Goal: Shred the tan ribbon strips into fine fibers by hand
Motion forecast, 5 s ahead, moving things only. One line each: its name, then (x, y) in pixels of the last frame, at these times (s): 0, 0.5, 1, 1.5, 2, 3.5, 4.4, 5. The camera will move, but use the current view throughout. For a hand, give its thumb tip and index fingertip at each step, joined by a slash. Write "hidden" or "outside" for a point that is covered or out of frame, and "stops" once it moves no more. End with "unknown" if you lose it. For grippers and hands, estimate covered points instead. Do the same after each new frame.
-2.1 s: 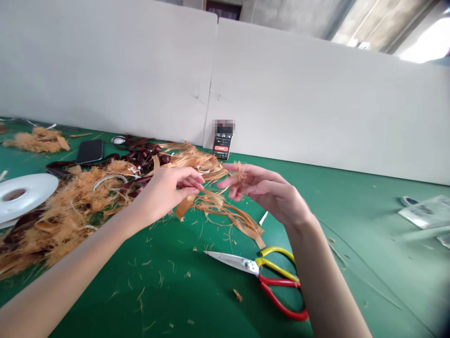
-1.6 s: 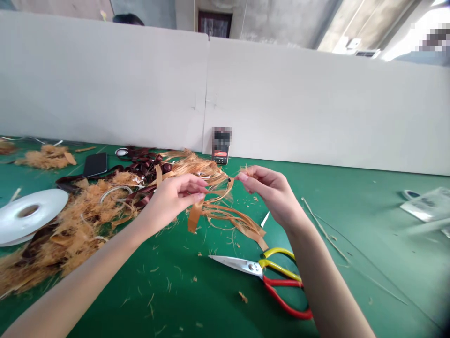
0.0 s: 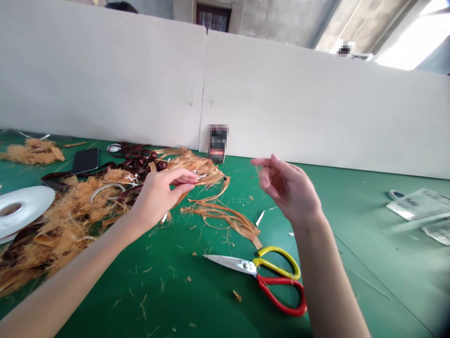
tan ribbon strip with frayed end: (180, 197) (175, 199) (181, 200) (177, 212) (184, 202) (199, 213) (154, 249) (184, 253)
small wad of tan fibers: (268, 175) (265, 175) (262, 176) (259, 176) (262, 170) hidden (212, 244) (167, 196)
left hand: (195, 184)/(197, 181) (196, 188)/(199, 183) (189, 184)/(193, 191) (192, 186)/(195, 193) (184, 185)/(191, 196) (184, 209)/(190, 213) (201, 237)/(213, 245) (161, 193)/(175, 192)
right hand: (269, 157)/(251, 163) (254, 162)/(254, 179) (264, 155)/(233, 188) (279, 148)/(271, 184) (281, 157)/(285, 176) (271, 185)/(272, 183) (218, 256)/(213, 236) (258, 231)/(255, 231)

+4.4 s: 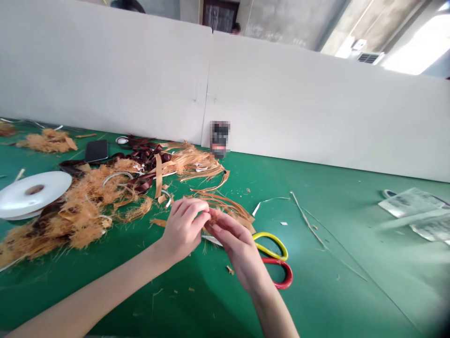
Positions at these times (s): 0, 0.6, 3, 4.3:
tan ribbon strip with frayed end: (162, 223) (186, 229) (220, 180) (210, 165)
small wad of tan fibers: (210, 218) (173, 182) hidden hidden
left hand: (201, 213)/(211, 220) (167, 179)/(180, 178) (213, 180)/(213, 182) (213, 160)/(217, 167)
right hand: (215, 225)/(211, 211) (251, 214)/(249, 214) (282, 164)/(281, 150) (222, 167)/(218, 180)

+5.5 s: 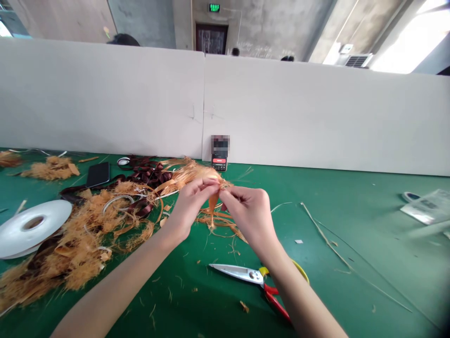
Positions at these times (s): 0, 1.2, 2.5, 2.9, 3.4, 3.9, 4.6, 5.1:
left hand: (219, 184)/(221, 189) (221, 183)/(216, 176) (224, 188)/(220, 181) (215, 179)/(214, 178) (224, 190)/(216, 183) (208, 182)/(215, 177) (219, 184)/(218, 176) (218, 184)/(217, 182)
right hand: (224, 194)/(227, 212) (226, 188)/(223, 199) (224, 195)/(226, 201) (226, 194)/(230, 201) (216, 207)/(217, 201) (223, 197)/(228, 202) (219, 201)/(214, 196) (217, 202)/(218, 203)

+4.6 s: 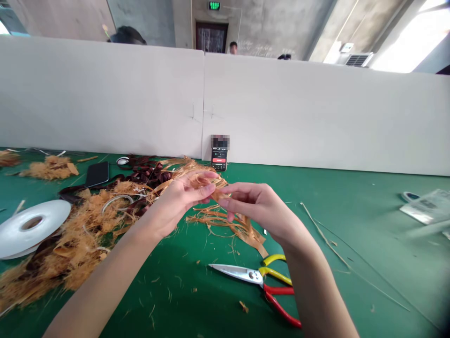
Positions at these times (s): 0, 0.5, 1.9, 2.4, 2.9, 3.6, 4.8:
tan ribbon strip with frayed end: (221, 195) (217, 197) (224, 194) (232, 196) (223, 210) (228, 215) (219, 213)
left hand: (219, 185)/(217, 177) (218, 185)/(217, 183) (211, 183)/(208, 195) (189, 174)/(202, 166) (211, 188)/(212, 196) (194, 183)/(199, 174) (226, 217)/(222, 191)
right hand: (219, 201)/(214, 197) (216, 203)/(218, 204) (222, 189)/(226, 194) (229, 183)/(228, 180) (216, 193)/(216, 192) (218, 194)/(221, 185) (219, 188)/(223, 182)

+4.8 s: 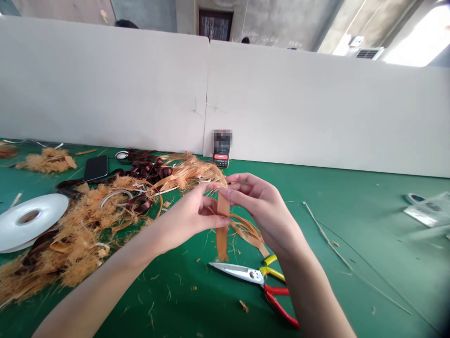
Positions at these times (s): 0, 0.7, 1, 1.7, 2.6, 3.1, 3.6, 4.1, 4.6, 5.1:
tan ribbon strip with frayed end: (223, 214) (220, 203) (218, 209) (227, 200) (222, 201) (212, 212) (226, 233) (229, 242) (228, 236) (225, 230)
left hand: (230, 218)/(225, 190) (228, 210)/(217, 179) (228, 195)/(215, 176) (222, 189)/(216, 181) (224, 190)/(214, 177) (222, 194)/(220, 193) (238, 221)/(226, 204) (240, 227)/(228, 208) (233, 227)/(223, 210) (230, 219)/(222, 205)
right hand: (224, 187)/(227, 181) (227, 184)/(239, 168) (224, 191)/(236, 172) (229, 187)/(240, 173) (227, 188)/(242, 170) (229, 193)/(243, 184) (238, 218)/(252, 203) (252, 223)/(260, 212) (271, 202)/(281, 199) (244, 213)/(233, 214)

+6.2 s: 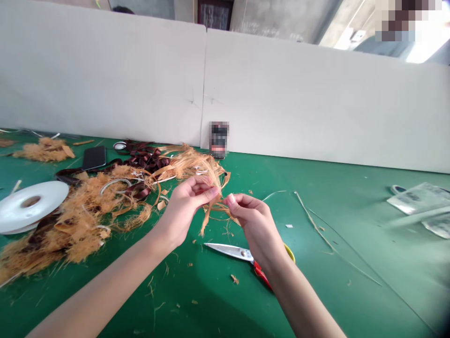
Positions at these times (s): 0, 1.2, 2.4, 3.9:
tan ribbon strip with frayed end: (211, 199) (217, 200) (218, 193) (230, 195)
left hand: (222, 188)/(214, 186) (217, 199)/(215, 188) (211, 189)/(212, 180) (225, 190)/(223, 195)
right hand: (223, 197)/(227, 205) (220, 208)/(224, 213) (223, 196)/(224, 199) (238, 188)/(239, 200)

